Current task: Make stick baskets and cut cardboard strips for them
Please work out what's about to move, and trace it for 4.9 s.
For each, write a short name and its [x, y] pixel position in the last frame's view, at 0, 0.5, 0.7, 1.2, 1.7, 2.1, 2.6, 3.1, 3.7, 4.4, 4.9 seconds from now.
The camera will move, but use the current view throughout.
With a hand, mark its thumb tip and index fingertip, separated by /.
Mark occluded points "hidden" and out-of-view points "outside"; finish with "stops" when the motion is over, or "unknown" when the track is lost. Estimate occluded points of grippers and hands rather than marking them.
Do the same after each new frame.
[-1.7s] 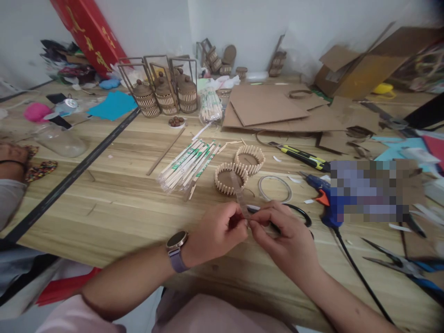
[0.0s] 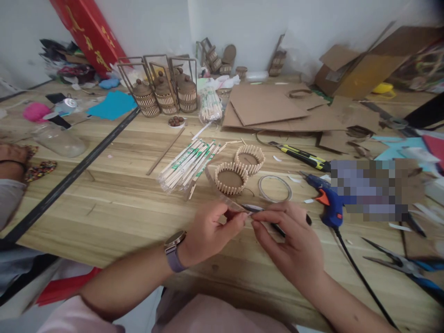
long thin cardboard strip: [225, 199] [230, 201] [229, 202] [230, 201] [229, 201] [229, 201] [232, 203] [229, 193] [241, 206] [242, 189] [251, 185]
left hand: [244, 216]/[243, 222] [246, 216]/[252, 221] [246, 216]/[251, 222] [246, 216]/[250, 220] [246, 218]/[251, 221] [244, 215]/[250, 217] [246, 219]/[254, 221] [238, 201]/[235, 210] [243, 215]/[240, 223] [238, 209]/[232, 222] [232, 202]/[229, 217]
right hand: [255, 219]/[252, 221] [253, 214]/[252, 222] [254, 215]/[251, 221] [254, 214]/[250, 220] [253, 215]/[252, 222] [253, 213]/[250, 218] [256, 215]/[255, 223] [266, 203]/[265, 209] [290, 186]/[284, 187] [304, 189]/[290, 189] [282, 202]/[281, 205]

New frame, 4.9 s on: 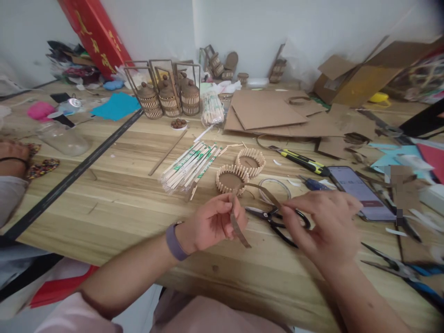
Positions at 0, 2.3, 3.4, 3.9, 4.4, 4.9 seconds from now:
long thin cardboard strip: [253, 187] hidden [349, 264] [347, 263] [346, 264] [344, 270]
round stick basket with cardboard base: [232, 180] [254, 188] [247, 227] [246, 232] [242, 235] [242, 235]
left hand: [235, 202]/[231, 217] [267, 216]/[262, 207] [254, 225]/[243, 221] [251, 230]/[243, 229] [249, 224]/[248, 230] [247, 221]/[248, 228]

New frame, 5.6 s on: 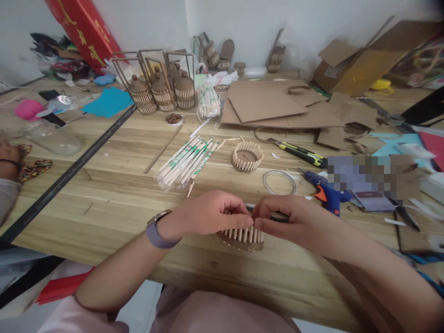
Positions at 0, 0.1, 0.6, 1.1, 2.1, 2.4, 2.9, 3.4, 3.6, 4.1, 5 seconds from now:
long thin cardboard strip: [343, 268] [344, 269] [314, 273] [302, 273] [293, 263] [288, 259] [272, 269] [289, 263] [293, 261] [283, 262] [256, 206]
round stick basket with cardboard base: [241, 232] [241, 232] [236, 218] [232, 210] [221, 204] [220, 204] [223, 202] [224, 202] stops
left hand: [256, 224]/[245, 226] [254, 224]/[244, 227] [247, 225]/[240, 233] [240, 221]/[233, 229] [222, 220]/[220, 224] [221, 219]/[217, 223] [230, 220]/[226, 217] [229, 220]/[221, 222] [228, 222]/[220, 223] [223, 216]/[225, 213] [232, 221]/[224, 223]
right hand: [252, 220]/[263, 230] [253, 221]/[263, 231] [260, 226]/[263, 230] [259, 224]/[253, 223] [246, 207]/[233, 206] [242, 205]/[238, 212] [240, 212]/[236, 217] [254, 210]/[247, 209] [249, 206]/[240, 207] [245, 208]/[241, 215] [257, 213]/[250, 210]

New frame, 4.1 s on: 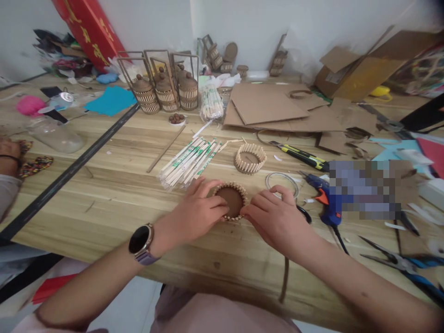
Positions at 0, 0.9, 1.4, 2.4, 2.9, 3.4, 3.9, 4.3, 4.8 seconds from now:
long thin cardboard strip: [287, 264] [259, 208] [305, 265] [290, 256] [285, 243] [248, 211] [256, 215] [251, 208] [249, 211]
left hand: [226, 217]/[228, 214] [235, 222]/[227, 224] [228, 217]/[226, 220] [239, 218]/[232, 221] [237, 216]/[230, 220] [239, 216]/[236, 220] [239, 216]/[233, 222] [241, 220]/[234, 222] [234, 214]/[229, 217]
right hand: [249, 209]/[245, 216] [261, 214]/[253, 212] [250, 208]/[247, 216] [263, 208]/[255, 209] [255, 201]/[251, 210] [252, 213]/[248, 214] [268, 215]/[266, 218] [264, 201]/[250, 201] [257, 202]/[251, 210]

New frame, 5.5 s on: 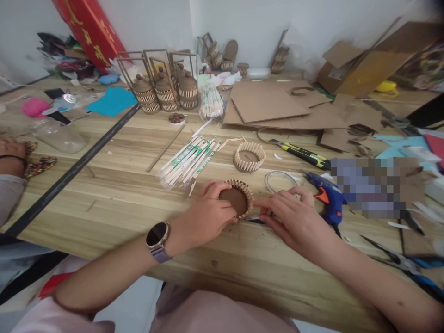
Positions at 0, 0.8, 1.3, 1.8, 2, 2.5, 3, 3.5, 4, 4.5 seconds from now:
long thin cardboard strip: [255, 216] [244, 216] [247, 213] [246, 214] [242, 220] [241, 215] [242, 212] [246, 206] hidden hidden
round stick basket with cardboard base: [235, 200] [236, 198] [233, 197] [234, 196] [236, 197] [237, 196] [236, 196] [236, 194] [239, 191] [239, 188]
left hand: [237, 217]/[232, 221] [235, 212]/[234, 211] [231, 212]/[228, 218] [233, 212]/[237, 211] [234, 212]/[234, 213] [234, 212]/[236, 214] [238, 213]/[233, 217] [242, 210]/[241, 209] [243, 203]/[241, 206] [215, 184]/[214, 181]
right hand: [265, 209]/[255, 208] [249, 209]/[247, 215] [267, 197]/[251, 196] [258, 200]/[247, 198] [249, 219]/[249, 216] [246, 216]/[245, 221] [245, 212]/[252, 223] [256, 202]/[248, 204] [253, 200]/[248, 204] [259, 203]/[250, 194]

